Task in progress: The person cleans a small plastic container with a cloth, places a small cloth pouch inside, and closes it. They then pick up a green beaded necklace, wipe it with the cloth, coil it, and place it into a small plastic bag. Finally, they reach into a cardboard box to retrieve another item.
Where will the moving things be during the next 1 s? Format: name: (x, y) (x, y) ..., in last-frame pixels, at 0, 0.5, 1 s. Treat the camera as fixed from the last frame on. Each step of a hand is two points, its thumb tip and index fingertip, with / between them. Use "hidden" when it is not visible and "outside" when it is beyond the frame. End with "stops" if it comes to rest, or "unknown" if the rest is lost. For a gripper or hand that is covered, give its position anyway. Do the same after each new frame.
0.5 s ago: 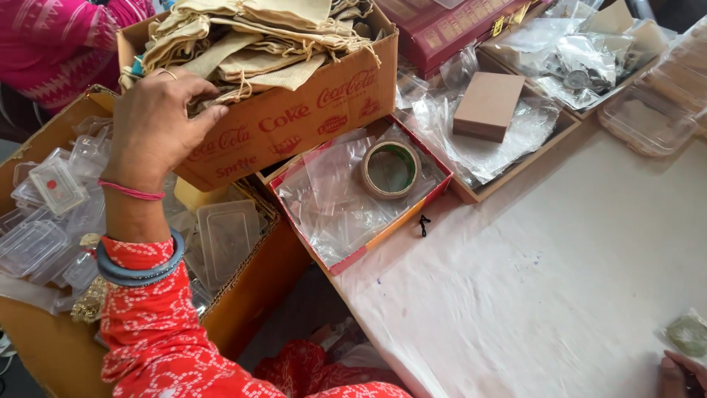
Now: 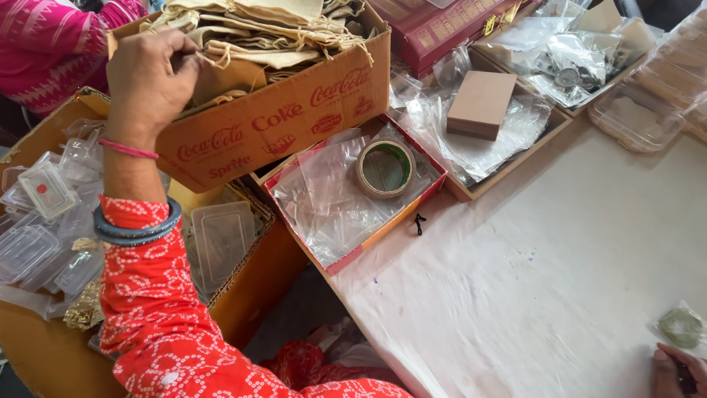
left hand: (200, 61)/(196, 59) (236, 100)/(219, 91) (215, 63)/(201, 68)

